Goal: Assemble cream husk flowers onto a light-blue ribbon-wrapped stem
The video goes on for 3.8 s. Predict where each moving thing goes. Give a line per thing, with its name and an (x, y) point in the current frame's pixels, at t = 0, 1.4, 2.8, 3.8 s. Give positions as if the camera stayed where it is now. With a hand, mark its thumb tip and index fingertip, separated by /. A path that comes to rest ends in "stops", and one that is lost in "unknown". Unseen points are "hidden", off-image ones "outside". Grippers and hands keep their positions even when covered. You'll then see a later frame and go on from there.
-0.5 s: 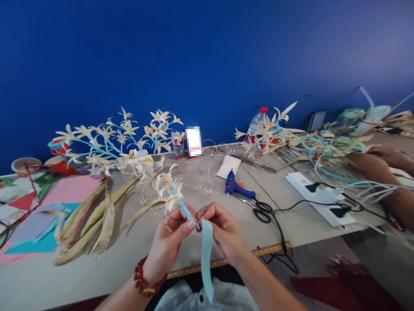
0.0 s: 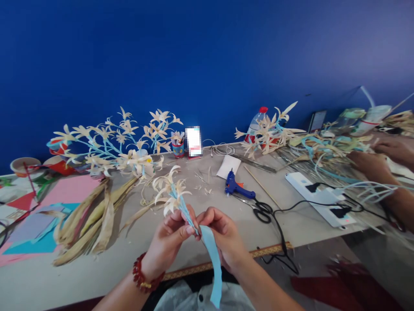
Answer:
light-blue ribbon strip: (214, 259) (205, 247) (214, 256) (226, 253)
left hand: (195, 226)/(195, 226) (194, 217)/(192, 215) (194, 224)/(196, 224) (191, 219)/(192, 219)

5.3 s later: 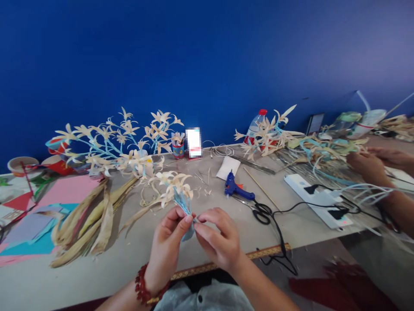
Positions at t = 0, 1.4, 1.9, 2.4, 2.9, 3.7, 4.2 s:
cream husk flower sprig with blue stem: (177, 194) (179, 197) (175, 198) (176, 197) (171, 198) (164, 219) (165, 208)
light-blue ribbon strip: (188, 232) (208, 261) (221, 266) (205, 262) (196, 251) (195, 238) (190, 231)
left hand: (191, 217)/(189, 217) (197, 221)/(200, 223) (195, 221)/(199, 226) (195, 219)/(196, 217) (195, 218)/(194, 216) (195, 221)/(194, 220) (193, 217)/(191, 214)
right hand: (200, 231)/(191, 229) (209, 224)/(212, 223) (205, 226)/(210, 227) (205, 227)/(210, 227) (211, 234)/(204, 233) (205, 244)/(197, 245) (196, 237)/(188, 238)

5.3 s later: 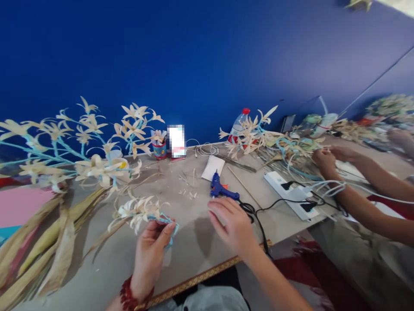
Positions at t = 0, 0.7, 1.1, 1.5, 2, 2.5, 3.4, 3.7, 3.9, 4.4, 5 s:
cream husk flower sprig with blue stem: (146, 213) (155, 212) (156, 212) (158, 212) (155, 211) stops
light-blue ribbon strip: (173, 234) (182, 228) (182, 229) (182, 227) (180, 226) stops
blue hot glue gun: (220, 189) (219, 185) (229, 171) (236, 182) (218, 232) (215, 235) (214, 236) (213, 235) (214, 235) (215, 236) (217, 238)
right hand: (215, 211)/(208, 205) (225, 192)/(220, 184) (230, 173)/(227, 177) (232, 191)/(227, 194) (218, 241)/(216, 239) (215, 245)/(215, 242) (214, 245)/(216, 241) (213, 245)/(217, 242) (213, 245)/(216, 241) (215, 246)/(219, 243) (215, 246)/(219, 245)

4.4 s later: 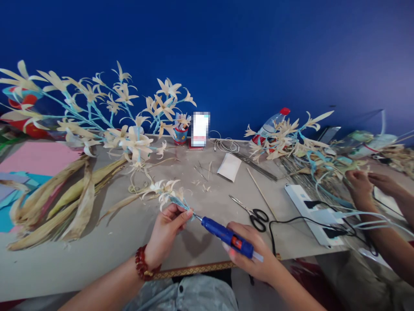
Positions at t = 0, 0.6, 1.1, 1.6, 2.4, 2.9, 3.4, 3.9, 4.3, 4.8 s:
light-blue ribbon strip: (191, 216) (191, 216) (192, 216) (193, 216) (189, 218) (179, 232) (189, 224) (195, 235) (206, 240) (221, 204)
blue hot glue gun: (228, 237) (229, 239) (229, 238) (245, 215) (233, 183) stops
left hand: (191, 211)/(187, 214) (191, 210)/(187, 215) (191, 211)/(187, 215) (192, 211)/(187, 215) (190, 210)/(184, 214) (188, 211)/(185, 213) (190, 214)/(186, 215) (191, 218)/(188, 217) stops
right hand: (228, 247)/(231, 245) (228, 247)/(231, 247) (228, 247)/(230, 244) (240, 225)/(237, 211) (229, 199)/(230, 188) (188, 220)/(185, 219) (196, 226)/(192, 229) (204, 223)/(200, 221) (203, 213)/(205, 215) (197, 216)/(200, 219)

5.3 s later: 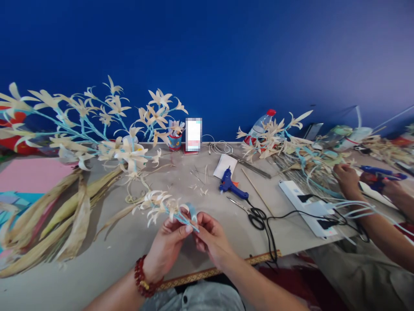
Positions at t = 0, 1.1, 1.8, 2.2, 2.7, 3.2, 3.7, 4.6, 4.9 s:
cream husk flower sprig with blue stem: (166, 206) (169, 203) (172, 201) (172, 201) (174, 200) (176, 201) (176, 202) (173, 199) (164, 199)
left hand: (192, 226)/(189, 222) (194, 223)/(192, 214) (195, 220)/(193, 214) (195, 219)/(192, 211) (194, 220)/(192, 213) (194, 221)/(193, 214) (194, 221)/(193, 215) (193, 221)/(192, 217) (188, 218)/(187, 214)
right hand: (194, 223)/(199, 228) (194, 225)/(199, 229) (193, 224)/(197, 228) (192, 222)/(191, 225) (192, 222)/(187, 220) (193, 223)/(186, 219) (193, 223)/(185, 221) (191, 223)/(187, 222) (204, 216)/(197, 230)

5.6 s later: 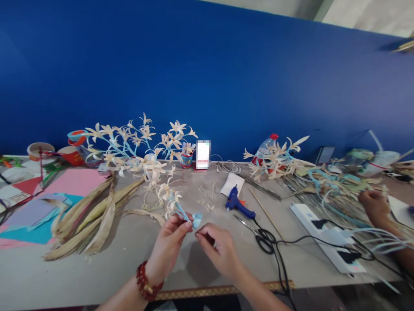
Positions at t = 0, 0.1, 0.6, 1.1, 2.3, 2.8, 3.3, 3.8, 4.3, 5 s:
cream husk flower sprig with blue stem: (172, 201) (172, 203) (156, 250) (157, 261) (180, 263) (183, 225) (184, 202) (196, 206) (187, 214) (186, 214)
light-blue ribbon strip: (197, 220) (197, 222) (195, 229) (186, 227) (208, 253) (196, 244) (202, 234) (207, 230) (183, 254) (175, 265)
left hand: (190, 222)/(189, 218) (191, 224)/(190, 218) (186, 231)/(188, 226) (182, 248)/(192, 238) (194, 227)/(194, 226) (190, 232)/(192, 237) (202, 227)/(204, 233) (205, 233)/(208, 221) (203, 238)/(198, 242) (200, 239)/(194, 245)
right hand: (200, 235)/(197, 241) (201, 236)/(197, 238) (211, 233)/(202, 230) (204, 225)/(201, 227) (200, 233)/(205, 243) (220, 237)/(220, 238) (219, 250)/(216, 254) (223, 251)/(219, 252) (216, 257)/(213, 260) (267, 245)/(260, 235)

